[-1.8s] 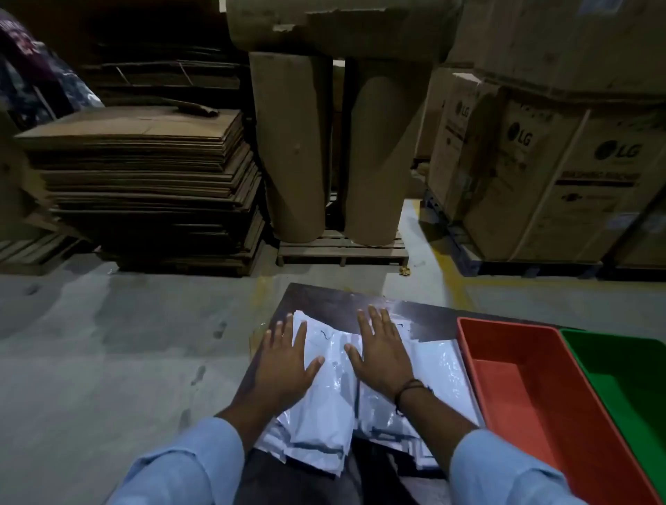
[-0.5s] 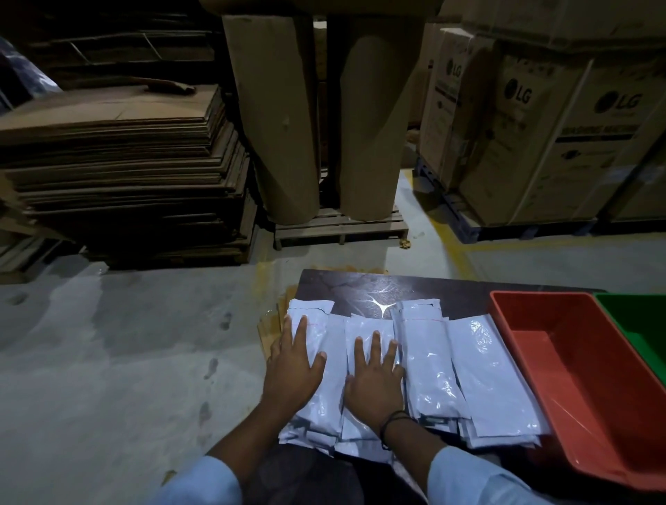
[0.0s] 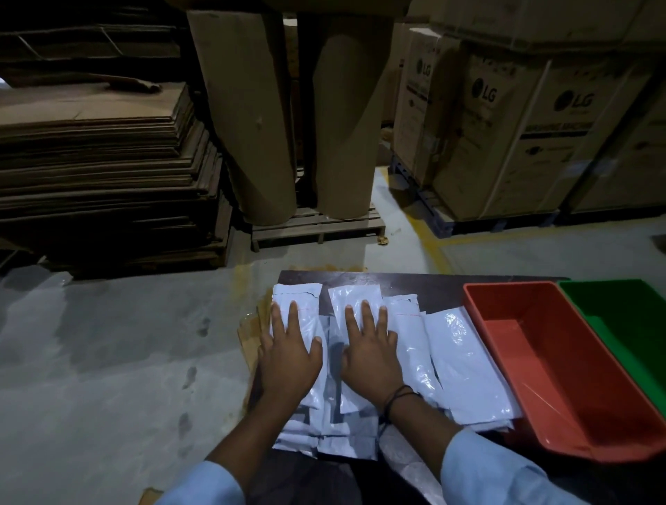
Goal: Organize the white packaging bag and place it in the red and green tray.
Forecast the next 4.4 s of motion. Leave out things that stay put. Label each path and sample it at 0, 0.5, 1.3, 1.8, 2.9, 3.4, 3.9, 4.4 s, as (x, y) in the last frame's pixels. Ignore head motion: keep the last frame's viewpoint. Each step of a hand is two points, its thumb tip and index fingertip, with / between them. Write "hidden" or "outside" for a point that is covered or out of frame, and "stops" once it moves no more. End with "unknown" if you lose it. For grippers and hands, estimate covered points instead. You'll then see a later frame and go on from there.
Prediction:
white packaging bag: (299, 347) (396, 348) (492, 371) (509, 367) (513, 381) (523, 381) stops
white packaging bag: (359, 349) (472, 356) (549, 368) (535, 380) (544, 375) stops
left hand: (316, 336)/(290, 302) (421, 335)/(394, 299) (522, 360)/(486, 324) (534, 356)/(498, 320) (528, 386)/(501, 353) (540, 376)/(508, 343) (546, 351)/(520, 323) (449, 354)/(428, 329)
right hand: (344, 346)/(352, 305) (467, 337)/(477, 297) (549, 369)/(543, 333) (557, 386)/(547, 363) (605, 368)/(587, 334) (602, 366)/(584, 333) (569, 364)/(557, 336) (491, 357)/(484, 331)

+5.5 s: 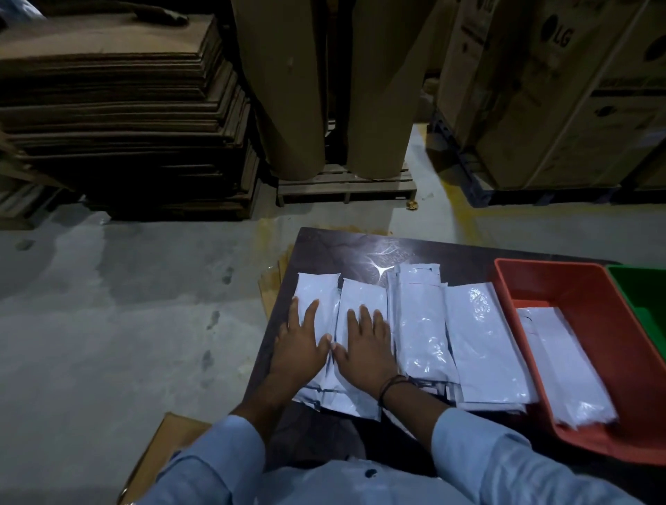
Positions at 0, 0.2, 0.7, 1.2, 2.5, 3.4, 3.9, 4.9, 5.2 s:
white packaging bag: (312, 329) (311, 330) (310, 325) (320, 318) outside outside outside outside outside
white packaging bag: (358, 342) (357, 343) (361, 341) (383, 317) outside outside outside outside outside
left hand: (328, 335)/(312, 300) (329, 337)/(311, 302) (321, 324)/(309, 296) (340, 318)/(323, 289) outside outside outside/(663, 336) (665, 352)/(655, 314) (612, 360)/(598, 321)
right hand: (335, 341)/(353, 309) (331, 349)/(349, 313) (342, 352)/(350, 309) (376, 337)/(378, 291) outside outside outside outside (665, 351)/(653, 308)

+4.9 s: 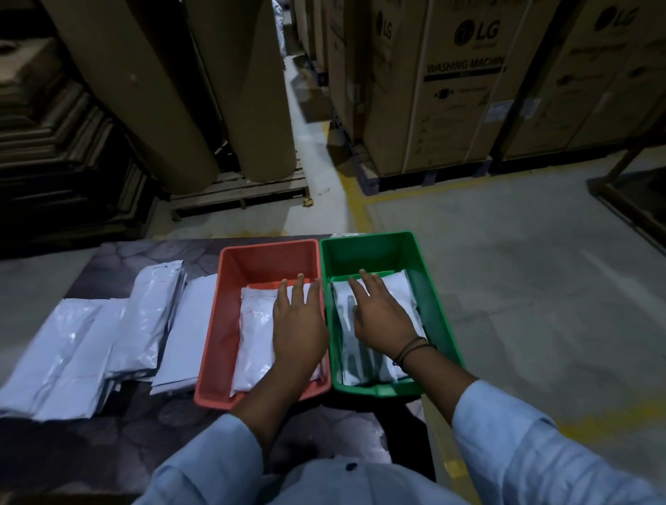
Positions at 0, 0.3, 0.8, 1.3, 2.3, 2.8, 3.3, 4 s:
white packaging bag: (44, 354) (44, 354) (44, 354) (44, 354) (56, 356) (37, 360) (21, 341) (107, 308)
white packaging bag: (85, 359) (85, 359) (85, 359) (85, 359) (92, 355) (98, 356) (61, 339) (151, 316)
left hand: (314, 309)/(315, 277) (255, 325)/(250, 292) (89, 340)/(91, 313) (36, 350)/(30, 324) (63, 353)/(54, 324) (35, 353)/(22, 325) (21, 333)/(5, 308) (106, 301)/(100, 273)
right hand: (360, 313)/(359, 279) (296, 310)/(289, 273) (139, 334)/(133, 297) (59, 352)/(71, 317) (60, 355)/(94, 320) (65, 351)/(99, 316) (25, 335)/(50, 296) (122, 305)/(146, 265)

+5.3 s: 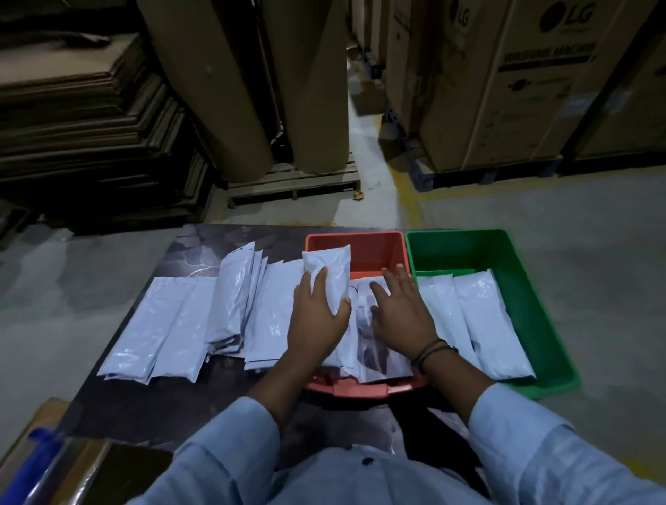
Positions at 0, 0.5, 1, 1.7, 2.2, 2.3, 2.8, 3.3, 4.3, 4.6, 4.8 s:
white packaging bag: (331, 304) (339, 323) stops
white packaging bag: (146, 328) (146, 328) (146, 328) (146, 328) (146, 328) (146, 328) (146, 328) (144, 331) (119, 303) (135, 283) (160, 278)
white packaging bag: (187, 328) (187, 328) (187, 328) (187, 328) (187, 328) (187, 328) (187, 328) (180, 332) (152, 313) (170, 300) (198, 296)
left hand: (345, 296)/(324, 267) (350, 316)/(340, 288) (354, 309)/(344, 282) (300, 295)/(300, 271) (173, 298)/(171, 278) (153, 302)/(150, 284) (157, 329)/(151, 306) (151, 338)/(145, 310) (129, 307)/(120, 285) (148, 291)/(140, 268) (172, 287)/(166, 264)
right hand: (379, 310)/(377, 283) (393, 321)/(390, 297) (391, 321)/(388, 298) (334, 304)/(334, 268) (236, 310)/(232, 272) (209, 310)/(207, 274) (167, 323)/(183, 290) (157, 337)/(184, 304) (144, 317)/(151, 282) (169, 300)/(174, 266) (197, 296)/(203, 260)

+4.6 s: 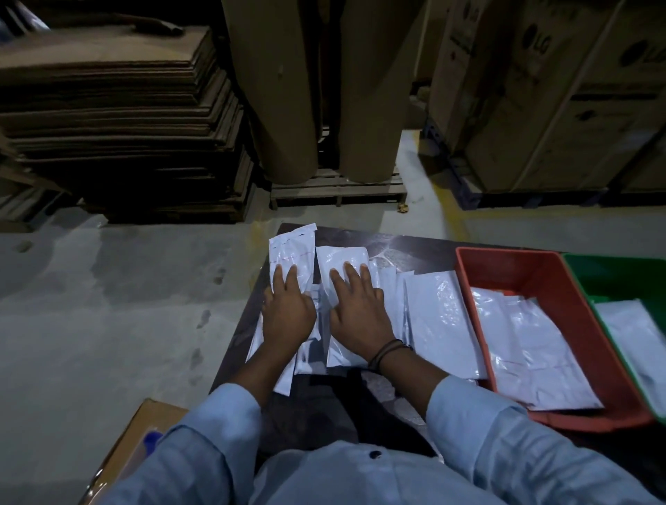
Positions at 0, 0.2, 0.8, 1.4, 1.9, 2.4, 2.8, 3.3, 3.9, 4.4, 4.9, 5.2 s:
white packaging bag: (293, 283) (321, 280) (453, 276) (625, 297) (644, 307) (664, 342) (619, 344) (612, 345) (617, 332) stops
white packaging bag: (347, 305) (379, 303) (517, 304) outside outside outside outside outside stops
white packaging bag: (370, 309) (370, 309) (370, 309) (370, 309) (370, 309) (370, 309) (370, 309) (370, 309) (370, 309) (370, 309) (370, 309) (338, 319)
left hand: (307, 293)/(294, 267) (335, 291)/(323, 265) (470, 288)/(456, 259) (646, 313)/(621, 279) (663, 322)/(635, 289) outside/(652, 307) (654, 386)/(619, 359) (640, 376)/(621, 337) (600, 330)/(591, 309) (420, 315)/(422, 298) (293, 344)/(279, 320) (295, 348)/(278, 320)
right hand: (339, 305)/(341, 268) (372, 304)/(374, 264) (517, 303)/(516, 265) outside (662, 355)/(652, 326) outside outside/(663, 331) (656, 364)/(641, 332) (615, 317)/(604, 286) (459, 318)/(453, 288) (330, 326)/(325, 300) (338, 338)/(339, 318)

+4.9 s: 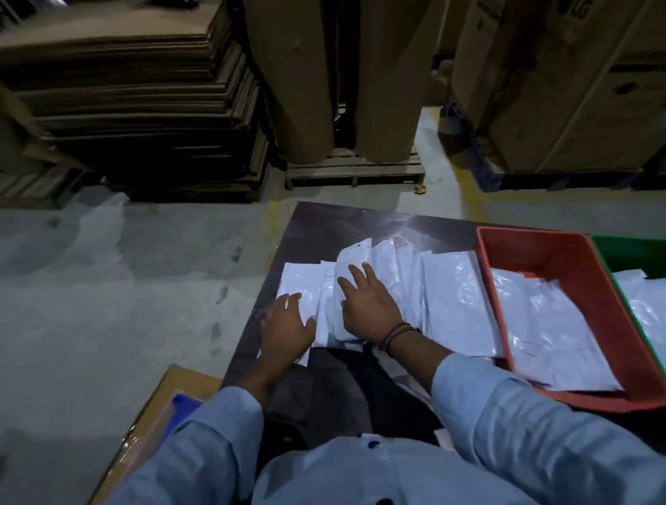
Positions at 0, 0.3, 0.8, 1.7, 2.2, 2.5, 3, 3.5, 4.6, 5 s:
white packaging bag: (295, 310) (295, 310) (298, 311) (302, 313) (285, 303) (308, 289) (404, 289) (497, 286) (509, 317) (511, 317)
white packaging bag: (352, 292) (356, 295) (350, 305) (349, 308) (346, 301) (362, 287) (469, 290) (560, 327) (566, 325) (569, 326)
left hand: (311, 317)/(297, 294) (312, 321)/(296, 294) (317, 325)/(296, 292) (313, 328)/(301, 302) (294, 318)/(285, 295) (316, 300)/(307, 276) (415, 299)/(407, 272) (527, 305)/(513, 273) (544, 320)/(524, 288) (544, 309)/(524, 282)
right hand: (347, 301)/(343, 276) (355, 313)/(356, 295) (333, 301)/(349, 277) (339, 308)/(342, 271) (347, 307)/(341, 268) (363, 290)/(360, 253) (474, 290)/(480, 251) (557, 320)/(569, 285) (589, 343)/(576, 326) (589, 339)/(576, 325)

